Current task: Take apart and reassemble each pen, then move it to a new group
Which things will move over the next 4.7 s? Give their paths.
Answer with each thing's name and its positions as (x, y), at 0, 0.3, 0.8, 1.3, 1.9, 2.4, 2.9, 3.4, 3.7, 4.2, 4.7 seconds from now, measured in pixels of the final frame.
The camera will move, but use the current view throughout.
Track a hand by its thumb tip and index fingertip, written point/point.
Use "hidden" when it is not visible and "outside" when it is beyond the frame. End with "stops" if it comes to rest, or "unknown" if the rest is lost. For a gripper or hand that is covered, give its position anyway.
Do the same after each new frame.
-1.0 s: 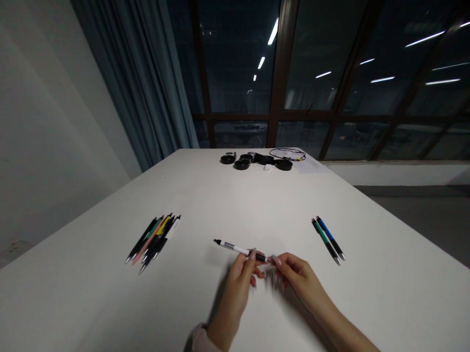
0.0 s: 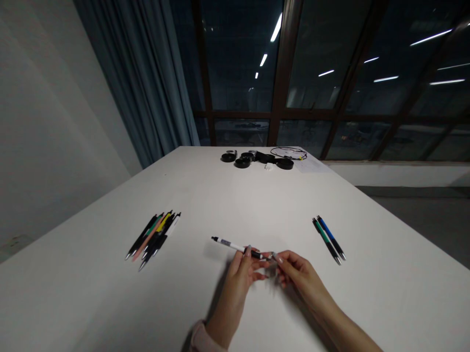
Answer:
white pen with black grip: (238, 247) (237, 249) (240, 249) (229, 244) (240, 243) (250, 255) (250, 251) (247, 249) (243, 248) (243, 253) (242, 254)
thin ink refill: hidden (268, 258) (269, 260) (270, 253) (276, 246) (265, 254) (260, 257) (255, 260) stops
silver pen tip cone: (271, 257) (283, 248) hidden hidden hidden hidden hidden hidden hidden hidden (271, 283)
left hand: (253, 248)/(256, 253) (251, 246)/(254, 251) (255, 248)/(257, 254) (244, 240)/(246, 246) (251, 244)/(245, 264) (252, 262)/(247, 279) (254, 258)/(249, 272) (248, 258)/(246, 269) (247, 258)/(246, 266) (240, 254)/(238, 266) (228, 250)/(227, 263)
right hand: (275, 256)/(273, 264) (283, 250)/(281, 254) (274, 258)/(273, 267) (284, 255)/(285, 264) (287, 250)/(290, 261) (269, 267)/(273, 278) (269, 267)/(267, 273) (272, 266)/(264, 255) (271, 267)/(263, 255) (276, 260)/(270, 255) (291, 247)/(290, 249)

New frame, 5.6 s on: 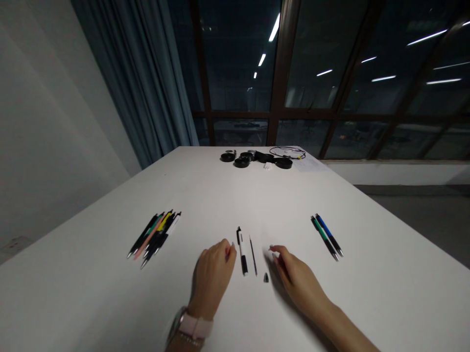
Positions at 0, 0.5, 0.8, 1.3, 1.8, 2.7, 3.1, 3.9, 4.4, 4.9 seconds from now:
white pen with black grip: (242, 250) (242, 250) (242, 250) (242, 250) (239, 248) (233, 238) (217, 232) (218, 232) (217, 232) (242, 242)
thin ink refill: (253, 256) (253, 256) (253, 256) (253, 256) (253, 256) (249, 251) (248, 254) (244, 266) (242, 266) hidden
left hand: (231, 246)/(229, 259) (234, 251)/(233, 264) (235, 251)/(234, 263) (237, 251)/(234, 263) (241, 254)/(237, 266) (236, 239)/(234, 255) (222, 230)/(228, 241) (223, 231)/(227, 243) (223, 230)/(227, 243) (247, 241)/(250, 255)
right hand: (276, 259)/(269, 253) (254, 279)/(255, 257) (254, 277)/(252, 258) (265, 272)/(253, 259) (268, 257)/(262, 253) (254, 262)/(254, 268) (254, 271)/(256, 280) (251, 286)/(254, 297) (250, 286)/(255, 300) (260, 251)/(266, 271)

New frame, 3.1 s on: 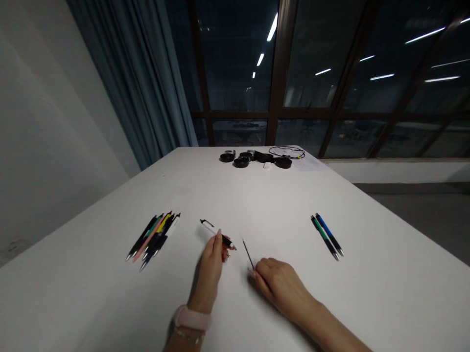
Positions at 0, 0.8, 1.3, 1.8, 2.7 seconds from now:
white pen with black grip: (217, 233) (218, 233) (217, 233) (242, 243) (241, 253)
thin ink refill: (248, 255) (244, 267) (242, 267) hidden hidden
left hand: (221, 231)/(227, 242) (223, 232)/(227, 244) (222, 231)/(227, 244) (247, 241)/(250, 255) (249, 242)/(254, 261)
right hand: (255, 272)/(257, 281) (251, 287)/(255, 298) (250, 288)/(256, 301) (260, 252)/(266, 272) (267, 241)/(275, 260)

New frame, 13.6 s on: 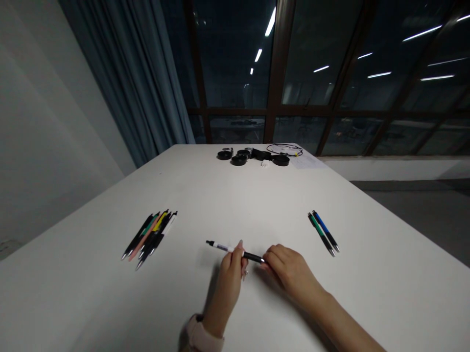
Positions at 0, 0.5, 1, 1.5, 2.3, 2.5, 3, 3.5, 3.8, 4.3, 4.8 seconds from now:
white pen with black grip: (235, 251) (234, 252) (234, 253) (233, 251) (266, 230) (324, 216) (332, 230) stops
silver pen tip cone: (264, 260) hidden hidden hidden hidden hidden hidden (348, 248) stops
right hand: (259, 264)/(261, 267) (261, 250)/(264, 273) (262, 251)/(265, 269) (259, 257)/(261, 276) (283, 243)/(285, 250) (327, 228)/(333, 236) (336, 227)/(340, 234) (265, 261)/(273, 277) (262, 269)/(272, 284) stops

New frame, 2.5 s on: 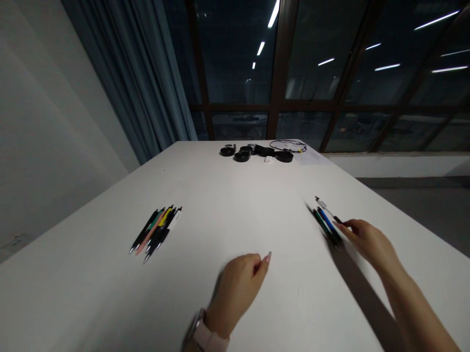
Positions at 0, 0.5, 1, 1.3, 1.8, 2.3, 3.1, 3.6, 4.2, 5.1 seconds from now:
white pen with black grip: (330, 212) (338, 226) stops
white pen with black grip: (170, 225) (170, 225) (170, 225) (170, 225) (170, 225) (180, 227) (245, 233) (254, 240) (253, 246) (257, 247)
left hand: (268, 257)/(257, 280) (266, 257)/(258, 280) (260, 258)/(259, 276) (230, 239)/(226, 249) (168, 235)/(159, 233) (177, 235)/(168, 239) (265, 244)/(263, 251) (271, 249)/(273, 245) (273, 249)/(271, 253) (273, 248)/(272, 255)
right hand: (333, 225)/(339, 233) (343, 224)/(346, 231) (271, 257)/(279, 272) (268, 265)/(277, 279) (269, 265)/(278, 281) (268, 267)/(278, 283) (273, 253)/(273, 276) (277, 249)/(278, 277) (277, 258)/(276, 277) (282, 248)/(269, 244)

